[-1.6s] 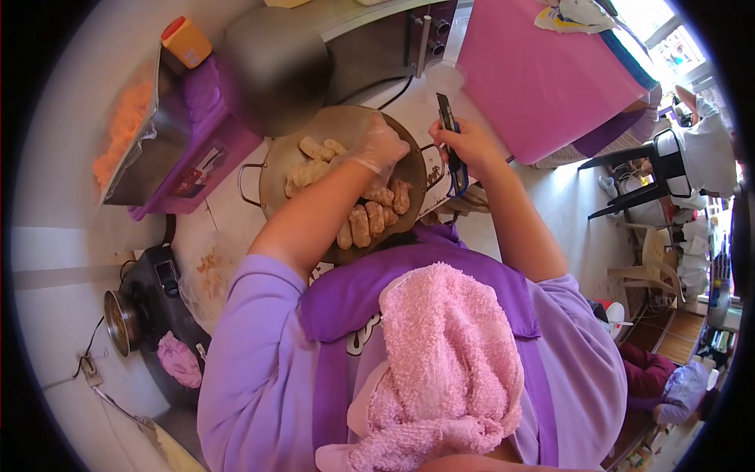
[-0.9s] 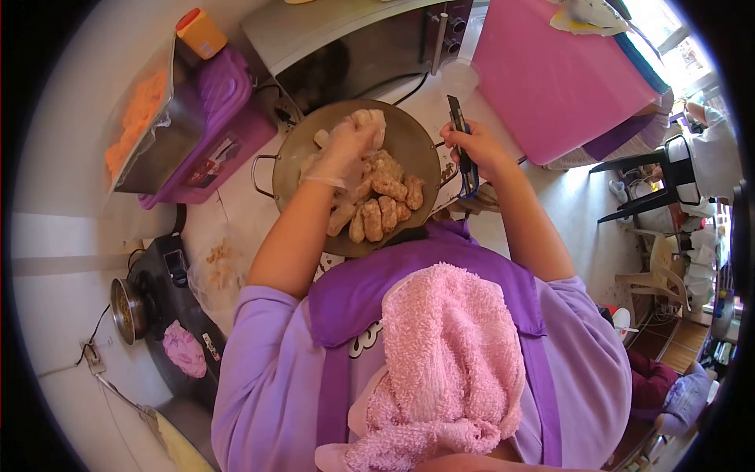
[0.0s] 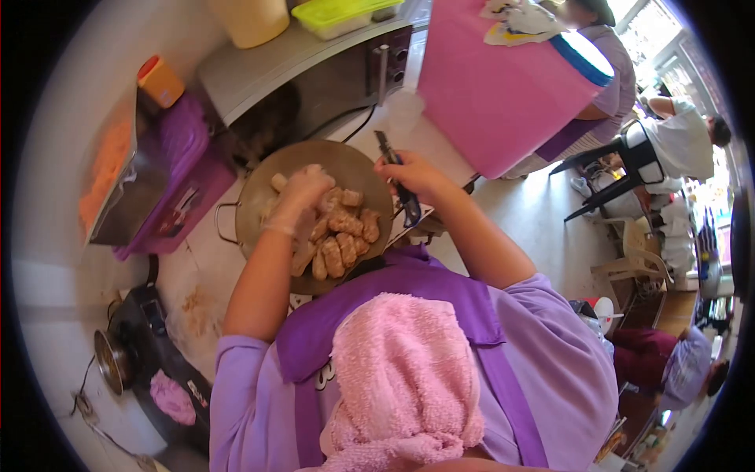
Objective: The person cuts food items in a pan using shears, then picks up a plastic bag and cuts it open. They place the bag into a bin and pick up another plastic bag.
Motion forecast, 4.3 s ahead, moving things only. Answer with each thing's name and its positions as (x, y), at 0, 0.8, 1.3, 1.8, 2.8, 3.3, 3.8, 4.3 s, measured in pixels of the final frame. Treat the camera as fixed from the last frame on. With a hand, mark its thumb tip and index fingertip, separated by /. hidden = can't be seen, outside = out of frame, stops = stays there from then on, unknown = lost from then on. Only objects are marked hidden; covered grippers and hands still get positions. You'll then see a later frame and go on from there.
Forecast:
black and blue utility knife: (398, 177) (325, 166) (301, 191) (303, 199) (312, 193) (332, 199) (341, 171) (348, 167)
short pale sausage: (323, 186) (317, 178) (286, 177) (273, 179) (293, 183) (307, 187) (311, 176) (314, 177)
left hand: (333, 180)/(328, 179) (294, 162)/(319, 164) (260, 164)/(286, 161) (239, 169)/(267, 159) (295, 181)/(283, 162) (291, 181)/(291, 160) (327, 178)/(312, 158) (289, 157)/(311, 152)
right hand: (378, 171)/(378, 169) (331, 176)/(338, 171) (323, 207)/(321, 198) (327, 216)/(327, 205) (318, 201)/(322, 197) (339, 211)/(340, 205) (333, 186)/(341, 181) (331, 180)/(337, 182)

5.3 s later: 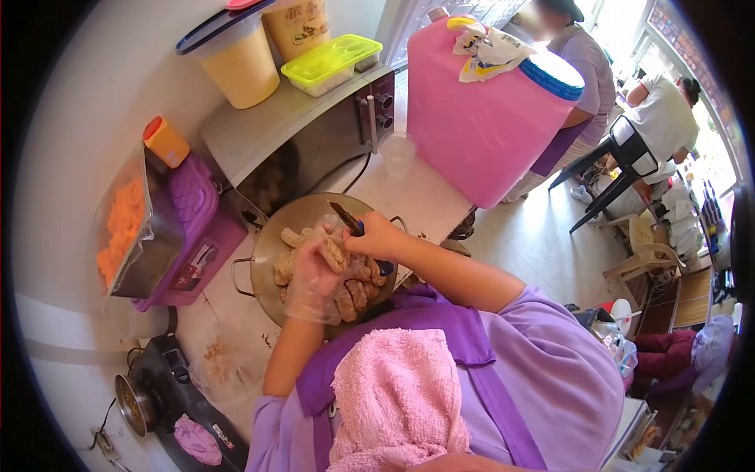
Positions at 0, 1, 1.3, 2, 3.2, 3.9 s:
black and blue utility knife: (353, 224) (347, 244) (347, 238) (364, 238) (342, 233) (354, 231)
short pale sausage: (332, 253) (324, 249) (325, 245) (336, 251) (330, 273) (319, 278)
left hand: (323, 237)/(328, 224) (333, 246)/(320, 234) (329, 245)/(331, 241) (316, 235)/(332, 227) (334, 261)/(336, 236) (324, 268)/(328, 235)
right hand: (345, 242)/(350, 242) (343, 255)/(343, 242) (347, 248)/(347, 241) (348, 240)/(346, 238) (335, 250)/(334, 246) (336, 236)/(332, 231)

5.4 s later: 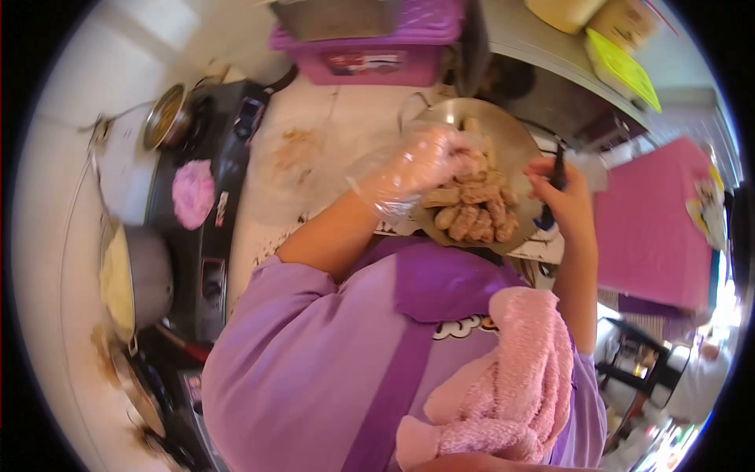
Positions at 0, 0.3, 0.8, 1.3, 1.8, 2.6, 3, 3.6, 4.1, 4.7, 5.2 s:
black and blue utility knife: (553, 186) (553, 191) (587, 203) (594, 228) (548, 214) (501, 146) (501, 158) (528, 149) (535, 176) (522, 167) (519, 161)
short pale sausage: hidden hidden hidden hidden (519, 140) (497, 124) (480, 117) (506, 140) (508, 138) (494, 138) (496, 146)
left hand: (464, 162)/(469, 153) (287, 141)/(287, 130) (526, 190)/(535, 168) (515, 204)/(517, 200) (527, 122)/(533, 142) (487, 98)/(515, 123) (460, 87)/(490, 106) (496, 111)/(522, 129) (526, 144)/(522, 131) (509, 150)/(502, 127) (508, 156)/(506, 137)
right hand: (532, 176)/(533, 165) (537, 177)/(536, 171) (578, 187)/(575, 181) (590, 210)/(585, 204) (548, 172)/(544, 184) (505, 170)/(507, 167) (506, 175)/(513, 176) (521, 146)/(527, 150) (523, 154)/(521, 161) (510, 154)/(510, 160) (510, 164)/(516, 165)

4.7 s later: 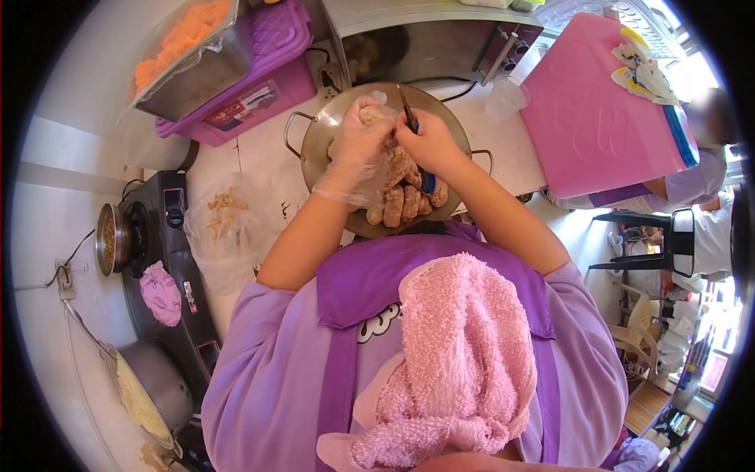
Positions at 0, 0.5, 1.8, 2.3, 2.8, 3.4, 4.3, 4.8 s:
black and blue utility knife: (414, 130) (410, 125) (419, 124) (404, 136) (405, 140) (440, 98) (398, 136) (465, 144)
short pale sausage: (374, 118) (380, 124) (375, 135) (372, 150) (372, 154) (383, 155) (396, 135) (421, 138)
left hand: (393, 121)/(377, 103) (395, 127)/(386, 110) (386, 157)/(384, 102) (374, 151)/(376, 94) (372, 150)/(379, 95) (397, 179)/(401, 114) (293, 176)/(297, 164) (193, 231)/(182, 225)
right hand: (396, 124)/(401, 129) (402, 133)/(410, 130) (408, 129)/(413, 122) (392, 152)/(394, 142) (389, 155)/(390, 147) (429, 99)/(434, 92) (373, 150)/(374, 138) (446, 126)/(433, 119)

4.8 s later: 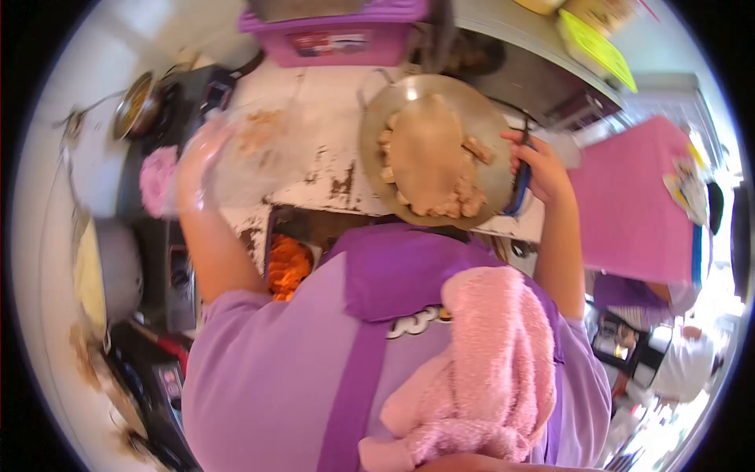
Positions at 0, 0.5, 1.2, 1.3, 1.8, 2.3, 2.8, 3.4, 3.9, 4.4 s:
black and blue utility knife: (521, 171) (503, 147) (534, 170) (546, 185) (408, 239) (305, 148) (241, 198) (219, 384) outside outside
clear plastic bag with scraps: (260, 144) (260, 144) (260, 144) (260, 144) (260, 144) (260, 144) (239, 190) (253, 357) (362, 467) outside
left hand: (228, 129)/(218, 120) (471, 148)/(471, 146) (446, 146)/(447, 148) (395, 142)/(399, 137) (305, 369)/(299, 357) (338, 437)/(335, 429) (303, 407)/(292, 397) (280, 398)/(282, 367) (397, 452)/(380, 470) (483, 459)/(484, 459)
right hand: (514, 148)/(504, 137) (521, 131)/(503, 107) (542, 158)/(530, 140) (549, 168)/(539, 154) (388, 242)/(383, 230) (291, 139)/(293, 135) (214, 191)/(217, 186) (206, 387)/(199, 385) outside outside

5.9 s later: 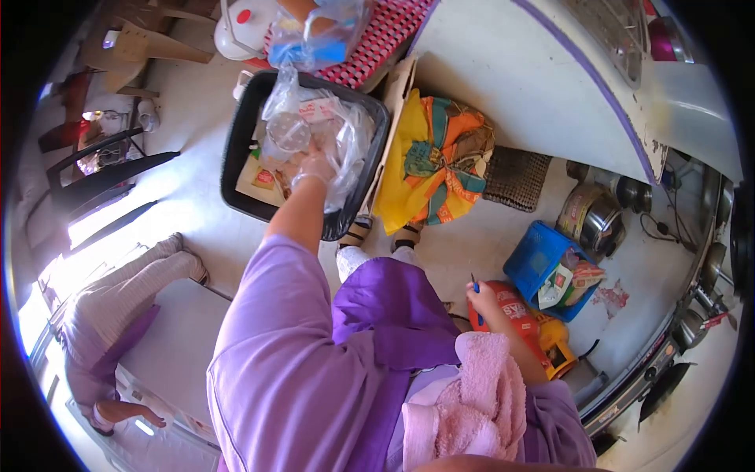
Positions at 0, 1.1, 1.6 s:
black and blue utility knife: (478, 297) (328, 216) (380, 188)
clear plastic bag with scraps: (336, 153) (302, 172) (302, 172)
left hand: (331, 159)/(323, 135) (307, 197)/(305, 176) (267, 232)/(274, 220)
right hand: (468, 287)/(469, 284) (312, 231)/(324, 229) (367, 170)/(376, 167)

